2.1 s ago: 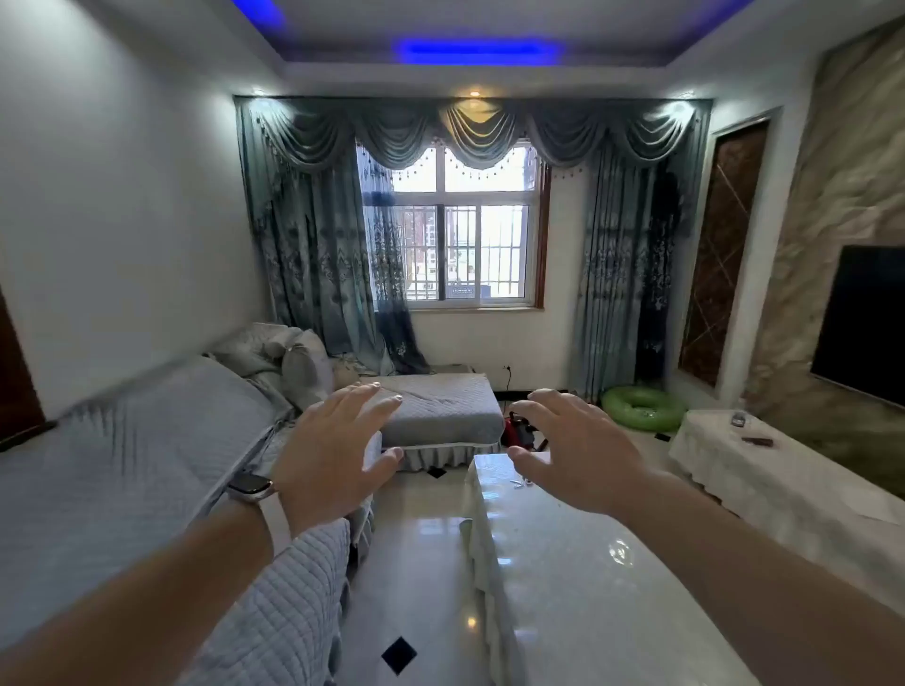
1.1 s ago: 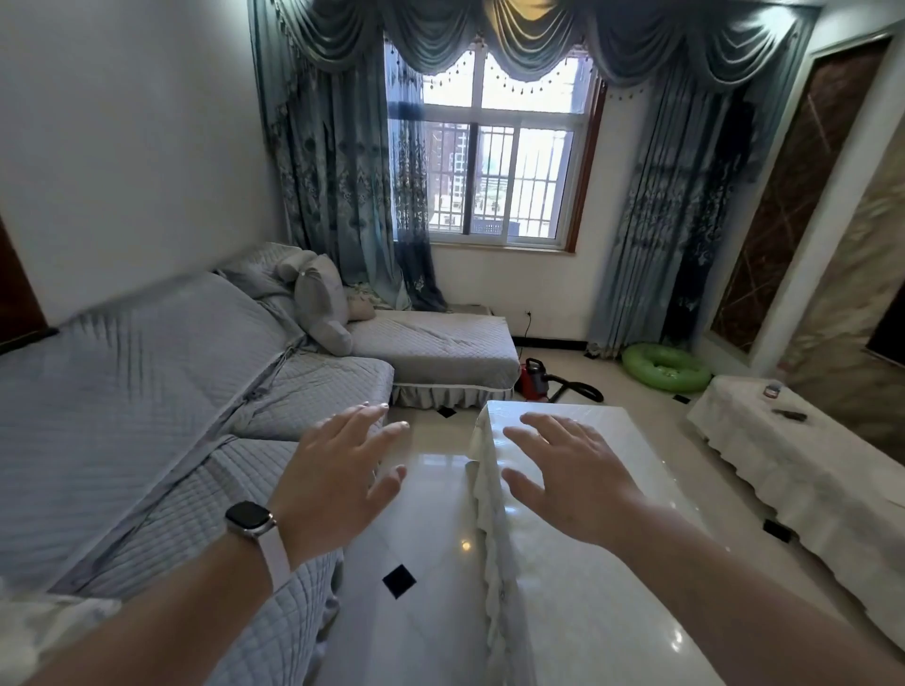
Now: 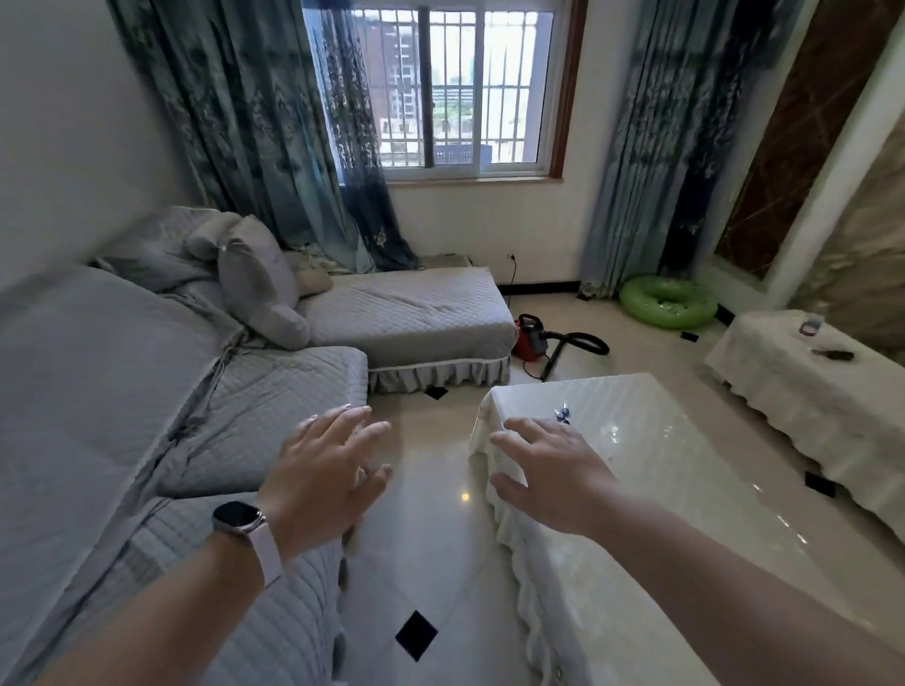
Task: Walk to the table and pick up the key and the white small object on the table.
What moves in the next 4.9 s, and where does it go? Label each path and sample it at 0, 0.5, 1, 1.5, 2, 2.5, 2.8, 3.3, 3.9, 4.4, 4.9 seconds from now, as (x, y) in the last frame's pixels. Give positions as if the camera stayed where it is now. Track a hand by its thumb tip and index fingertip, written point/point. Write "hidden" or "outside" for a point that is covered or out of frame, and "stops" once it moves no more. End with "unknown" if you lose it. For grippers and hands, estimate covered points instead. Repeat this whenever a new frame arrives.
bunch of black keys with round fob: (563, 414) (563, 414) (563, 414) (563, 414) (563, 414) (563, 414) (563, 414) (563, 414) (563, 414) (570, 419) (568, 395)
small white nail clipper: hidden hidden hidden hidden hidden (554, 426) (554, 426) (554, 426) (554, 426) (556, 425) (556, 404)
left hand: (386, 470)/(383, 429) (438, 351)/(433, 328) (404, 304)/(407, 295) (436, 284)/(441, 277) (490, 279)/(495, 274) (545, 290)/(556, 288) (559, 295)/(574, 298) (559, 328)/(570, 336) (556, 405)/(568, 409) (562, 413)/(563, 412) (564, 394)/(564, 388)
right hand: (493, 474)/(494, 440) (508, 351)/(505, 332) (452, 307)/(460, 299) (471, 291)/(480, 283) (516, 288)/(523, 289) (562, 305)/(572, 311) (565, 309)/(576, 318) (562, 342)/(575, 350) (552, 416)/(561, 428) (557, 423)/(557, 429) (555, 404)/(549, 402)

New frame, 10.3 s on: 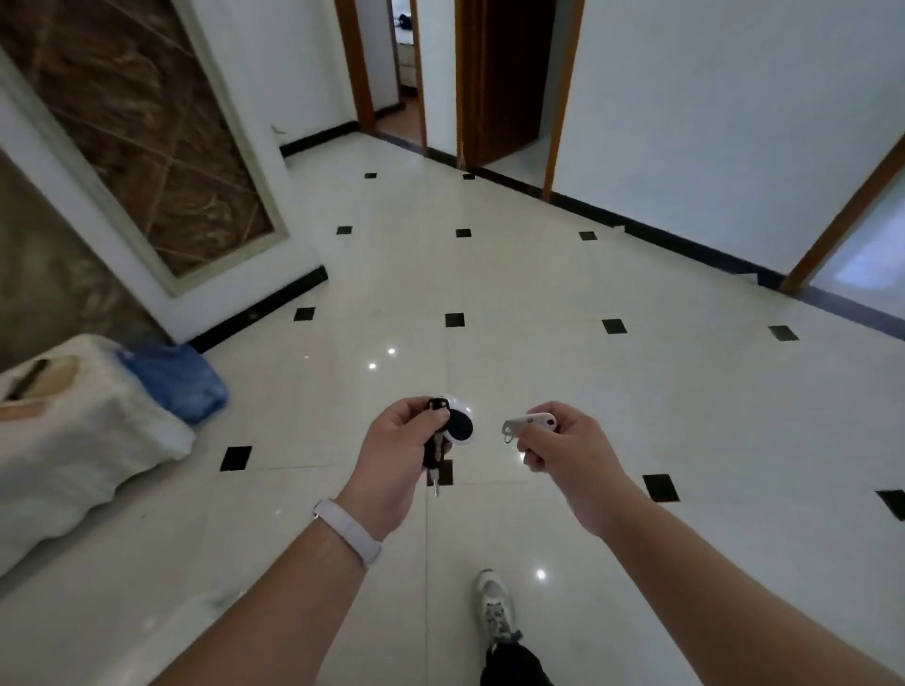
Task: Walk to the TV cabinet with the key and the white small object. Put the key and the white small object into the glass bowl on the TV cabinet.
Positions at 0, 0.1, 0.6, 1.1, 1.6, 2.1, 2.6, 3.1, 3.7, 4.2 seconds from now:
bunch of black keys with round fob: (443, 433) (416, 402) (269, 331) (74, 336) outside outside outside outside (0, 356) (44, 372)
small white nail clipper: (527, 424) (494, 381) (329, 285) (131, 279) outside outside outside outside (24, 335) (56, 364)
left hand: (442, 415)/(444, 409) (417, 386)/(418, 381) (264, 321)/(267, 315) (63, 327)/(68, 321) outside outside outside outside outside/(1, 357) (40, 373)/(39, 375)
right hand: (509, 431)/(515, 434) (477, 385)/(483, 389) (315, 292)/(322, 297) (116, 285)/(127, 291) outside outside outside outside (17, 340)/(25, 339) (54, 366)/(55, 367)

